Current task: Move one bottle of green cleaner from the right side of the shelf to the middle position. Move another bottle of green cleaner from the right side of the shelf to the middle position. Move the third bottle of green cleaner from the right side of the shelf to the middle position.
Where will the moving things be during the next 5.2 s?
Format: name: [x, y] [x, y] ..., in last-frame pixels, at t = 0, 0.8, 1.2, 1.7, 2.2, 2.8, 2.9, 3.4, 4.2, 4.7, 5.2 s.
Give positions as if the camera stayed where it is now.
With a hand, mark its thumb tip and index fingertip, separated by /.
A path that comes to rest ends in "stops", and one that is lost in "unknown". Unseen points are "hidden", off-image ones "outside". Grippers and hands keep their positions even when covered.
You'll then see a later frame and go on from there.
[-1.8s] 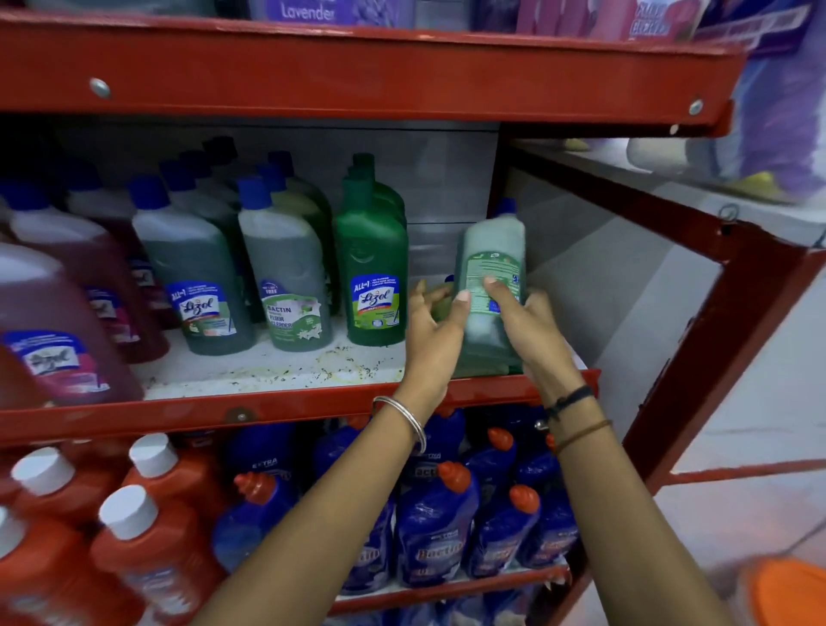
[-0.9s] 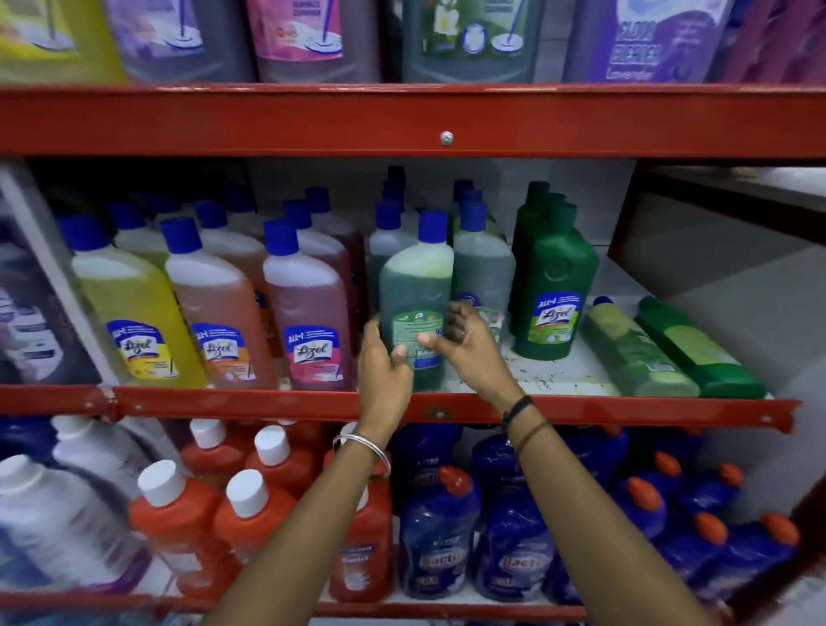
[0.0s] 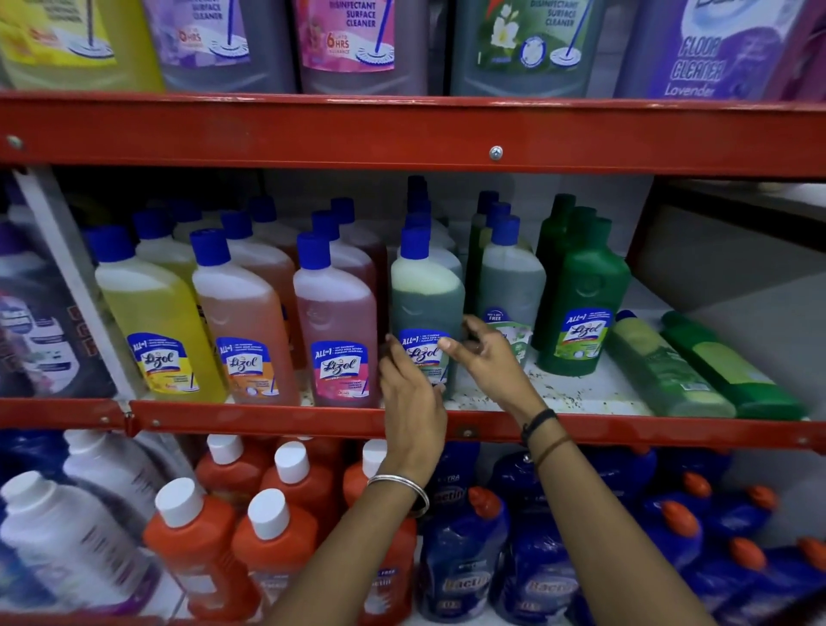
light green Bactin bottle with blue cap: [663, 368] [668, 356] [675, 362] [665, 336] [521, 325] [528, 319] [522, 322] [512, 321] stops
dark green Lizol bottle with green cap: [728, 368] [728, 368] [728, 368] [728, 368] [728, 368] [728, 368] [728, 368] [728, 368] [728, 359] [698, 325] [597, 325]
left hand: [439, 386]/[390, 335] [665, 375]/[644, 375] [716, 343]/[639, 353] [646, 377]/[629, 341] [519, 379]/[496, 347] [514, 378]/[501, 358] [527, 378]/[489, 348] [517, 383]/[477, 341] [754, 381]/[712, 377] [677, 369]/[649, 330] [576, 391]/[559, 348]
right hand: [437, 342]/[441, 321] [693, 374]/[706, 384] [694, 349]/[698, 374] [668, 346]/[663, 326] [532, 353]/[539, 324] [508, 348]/[529, 320] [518, 349]/[529, 319] [537, 339]/[533, 314] [739, 362]/[740, 381] [703, 357]/[695, 336] [606, 373]/[620, 338]

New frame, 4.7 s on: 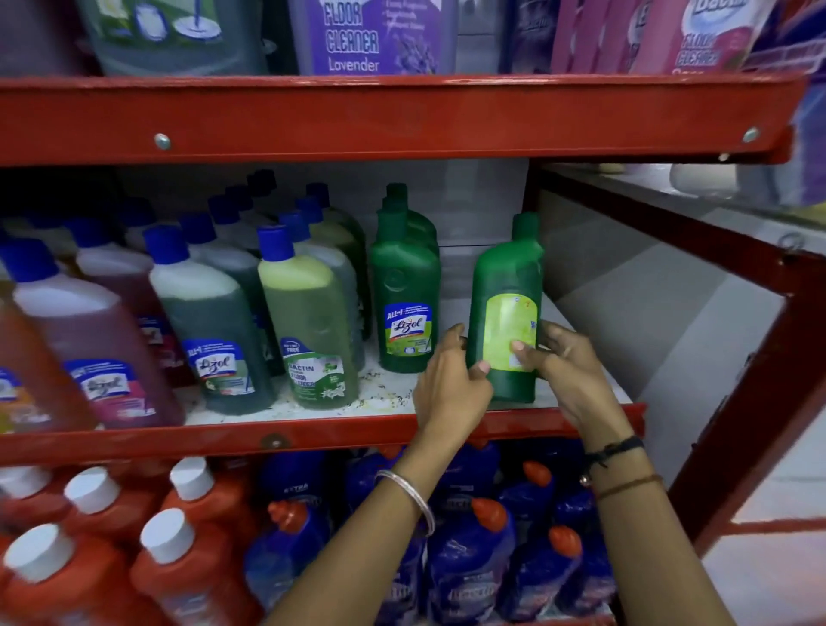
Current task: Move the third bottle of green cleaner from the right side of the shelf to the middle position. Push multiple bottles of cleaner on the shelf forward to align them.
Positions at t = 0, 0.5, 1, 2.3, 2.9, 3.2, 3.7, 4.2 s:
dark green Lizol bottle with green cap: [506, 314] [405, 321] [403, 320] [410, 331] stops
left hand: [482, 361]/[460, 322] [386, 391]/[372, 347] [400, 392]/[389, 367] [375, 426]/[371, 370] [251, 361]/[260, 314] [227, 393]/[245, 330] [169, 358]/[168, 341] [131, 377]/[155, 345]
right hand: [511, 347]/[510, 325] [414, 370]/[433, 332] [394, 351]/[415, 327] [444, 358]/[430, 363] [323, 344]/[342, 335] [340, 361]/[338, 352] [227, 365]/[257, 351] [187, 359]/[241, 348]

